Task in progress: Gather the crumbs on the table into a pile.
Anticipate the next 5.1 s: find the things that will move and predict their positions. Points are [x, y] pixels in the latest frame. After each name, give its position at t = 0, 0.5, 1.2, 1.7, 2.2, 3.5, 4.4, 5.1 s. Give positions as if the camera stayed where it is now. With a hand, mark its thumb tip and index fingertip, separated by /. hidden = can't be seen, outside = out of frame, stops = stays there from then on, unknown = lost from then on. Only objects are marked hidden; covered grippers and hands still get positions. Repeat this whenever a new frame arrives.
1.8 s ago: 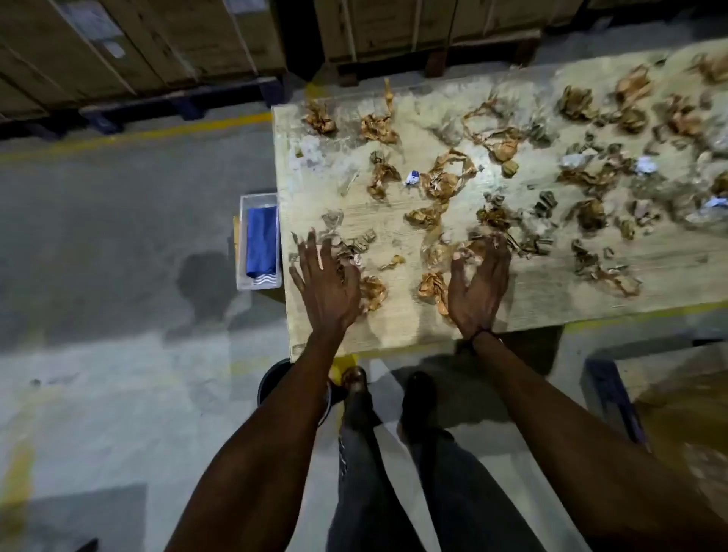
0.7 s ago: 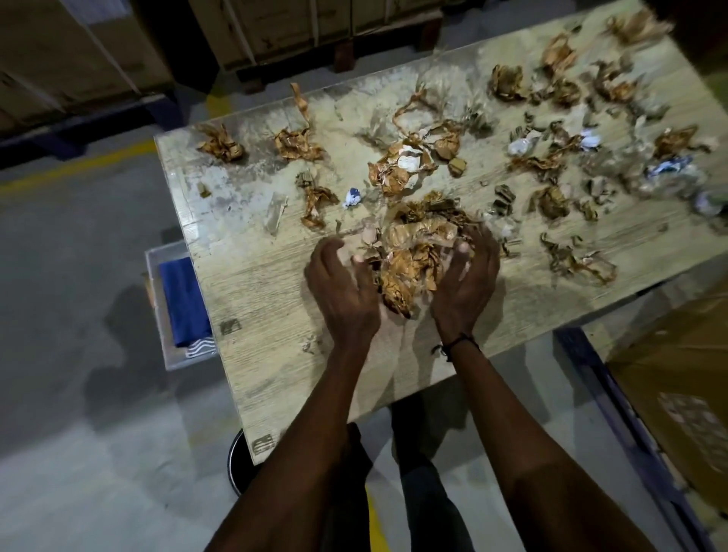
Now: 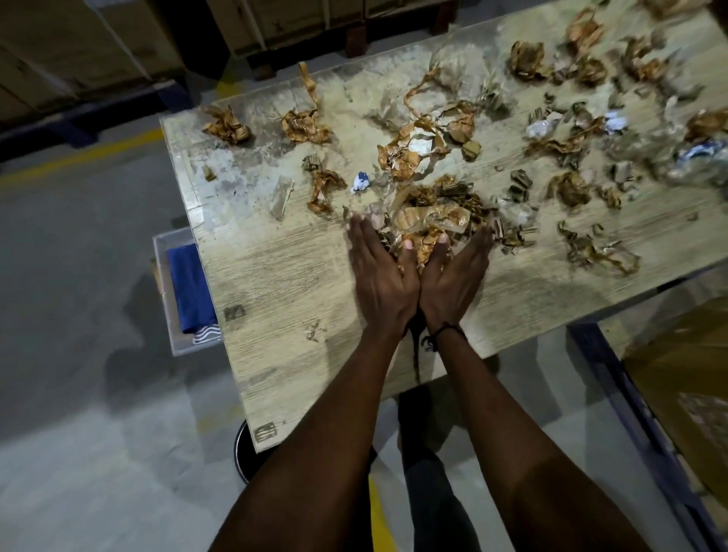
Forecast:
pile of crumpled tape and paper scraps: [427, 222] [425, 230] [406, 234] [409, 233] [419, 213] [435, 204] [465, 184] [520, 166]
left hand: [402, 240]/[360, 219] [336, 200]/[307, 179] [295, 166]/[280, 154] [224, 120]/[193, 106] [348, 113]/[344, 100] [411, 143]/[382, 125] [451, 211]/[414, 192] [455, 188]/[425, 166]
right hand: [446, 237]/[485, 228] [491, 220]/[508, 210] [393, 146]/[396, 121] [297, 127]/[291, 87] [368, 132]/[357, 118] [444, 121]/[432, 109] [517, 190]/[534, 155] [622, 205]/[642, 185]

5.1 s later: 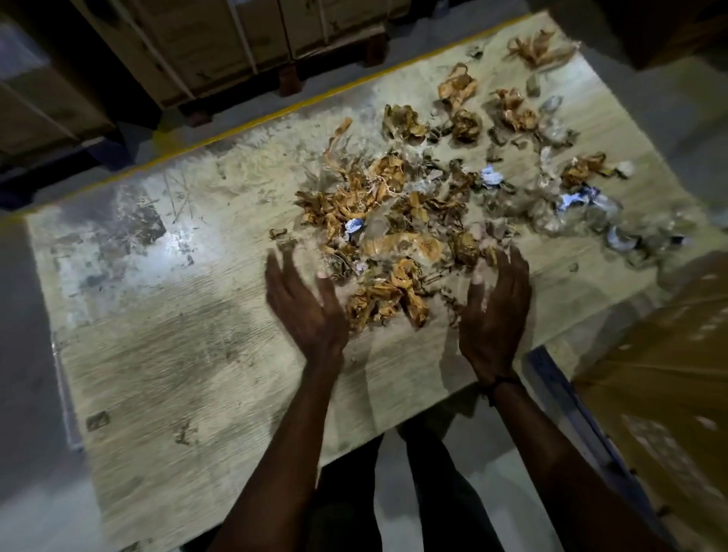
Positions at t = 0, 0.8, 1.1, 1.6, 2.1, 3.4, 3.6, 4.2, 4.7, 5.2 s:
pile of crumpled tape and paper scraps: [392, 233] [402, 226] [403, 228] [414, 204] [407, 209] [422, 222] [415, 223] [414, 222] [413, 227] [419, 231]
left hand: [317, 269]/[286, 248] [342, 265]/[311, 248] [384, 310]/[343, 287] [396, 234]/[353, 225] [346, 170]/[331, 159] [356, 160]/[341, 148] [378, 160]/[373, 149] [409, 124]/[408, 108] [345, 136]/[353, 127] [351, 199]/[334, 179]
right hand: [482, 275]/[503, 251] [474, 246]/[497, 229] [465, 276]/[498, 261] [473, 223]/[498, 205] [488, 186]/[496, 176] [509, 166]/[515, 152] [474, 177]/[481, 158] [456, 147]/[454, 127] [547, 155]/[536, 140] [508, 209]/[506, 186]

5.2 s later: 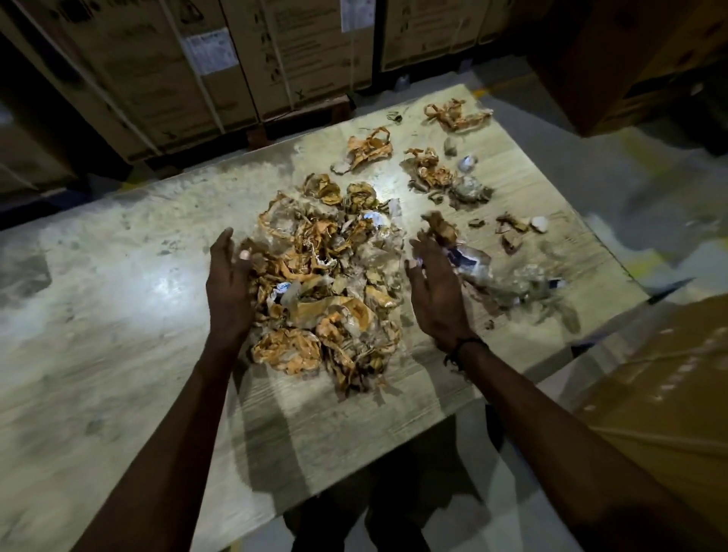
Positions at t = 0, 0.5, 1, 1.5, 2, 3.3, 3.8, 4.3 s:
pile of crumpled tape and paper scraps: [328, 285] [321, 286] [331, 291] [331, 290] [336, 281] [355, 273] stops
left hand: [243, 251]/[232, 230] [251, 324]/[228, 303] [272, 333]/[232, 314] [284, 343]/[237, 327] [301, 306]/[254, 294] [287, 255]/[258, 243] stops
right hand: [413, 263]/[414, 240] [523, 289]/[530, 276] [429, 275]/[430, 250] [432, 306]/[457, 284] [410, 276]/[440, 255] [427, 217]/[433, 198] [421, 179]/[416, 165] [462, 120]/[472, 111]

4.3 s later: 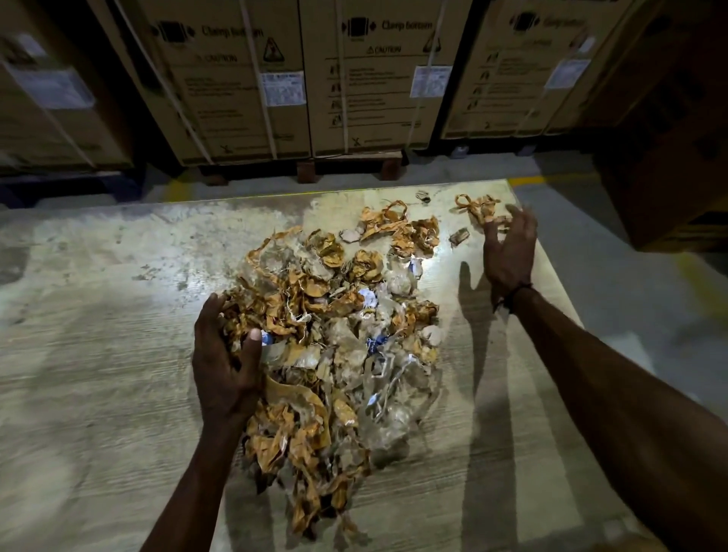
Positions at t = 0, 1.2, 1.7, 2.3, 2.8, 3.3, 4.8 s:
pile of crumpled tape and paper scraps: [330, 353] [327, 356] [335, 353] [330, 359] [323, 363] [332, 365] [286, 386]
left hand: [252, 327]/[221, 298] [252, 326]/[220, 296] [249, 327]/[217, 296] [248, 328]/[216, 297] [246, 327]/[220, 296] [218, 240]/[220, 223] [246, 320]/[244, 290]
right hand: [489, 223]/[504, 214] [380, 235]/[369, 224] [415, 197]/[425, 190] [387, 228]/[382, 217] [350, 273]/[337, 263] [347, 222]/[354, 212] [316, 322]/[339, 291]

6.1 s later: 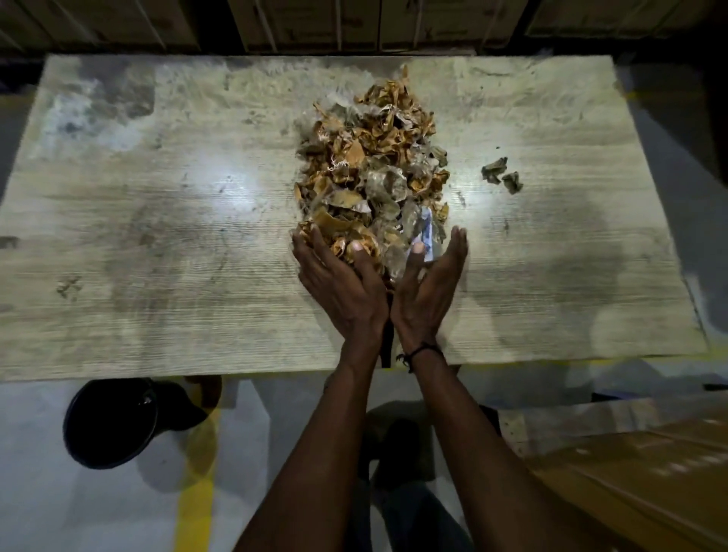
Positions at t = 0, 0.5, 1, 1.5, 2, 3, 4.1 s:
pile of crumpled tape and paper scraps: [373, 182] [369, 190] [371, 196] [370, 190] [370, 197] [372, 210] [373, 195]
left hand: [350, 243]/[313, 230] [307, 216]/[282, 202] [304, 243]/[279, 224] [304, 242]/[281, 225] [298, 215]/[277, 201] [287, 101]/[283, 89] [333, 257]/[303, 227]
right hand: [424, 241]/[457, 230] [443, 202]/[470, 194] [400, 247]/[462, 221] [348, 276]/[428, 205] [431, 217]/[465, 180] [438, 105]/[447, 98] [389, 261]/[416, 234]

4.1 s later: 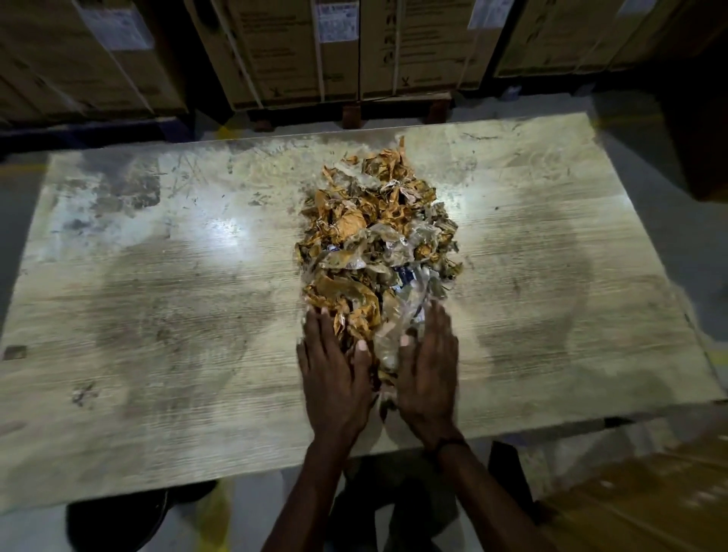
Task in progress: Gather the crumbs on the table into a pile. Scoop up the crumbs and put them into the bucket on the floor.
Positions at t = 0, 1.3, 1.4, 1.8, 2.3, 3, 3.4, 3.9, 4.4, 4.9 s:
pile of crumpled tape and paper scraps: [378, 256] [379, 250] [380, 246] [381, 237] [382, 212] stops
handful of crumpled scraps: hidden [373, 355] [373, 354] [381, 351] [385, 342] [384, 327] [381, 324] [364, 284] [344, 267] [338, 220]
left hand: [355, 340]/[321, 309] [371, 360]/[353, 319] [374, 365]/[358, 325] [380, 356]/[370, 329] [367, 332]/[376, 345] [387, 312]/[375, 307] [381, 308]/[384, 326] [350, 277]/[345, 244] [324, 226]/[319, 217] [316, 156]/[265, 150]
right hand: [411, 338]/[433, 307] [399, 343]/[402, 325] [400, 344]/[414, 315] [404, 337]/[407, 311] [405, 328]/[391, 326] [401, 306]/[376, 304] [394, 307]/[374, 306] [376, 280]/[351, 279] [362, 245]/[343, 244] [355, 201]/[327, 201]

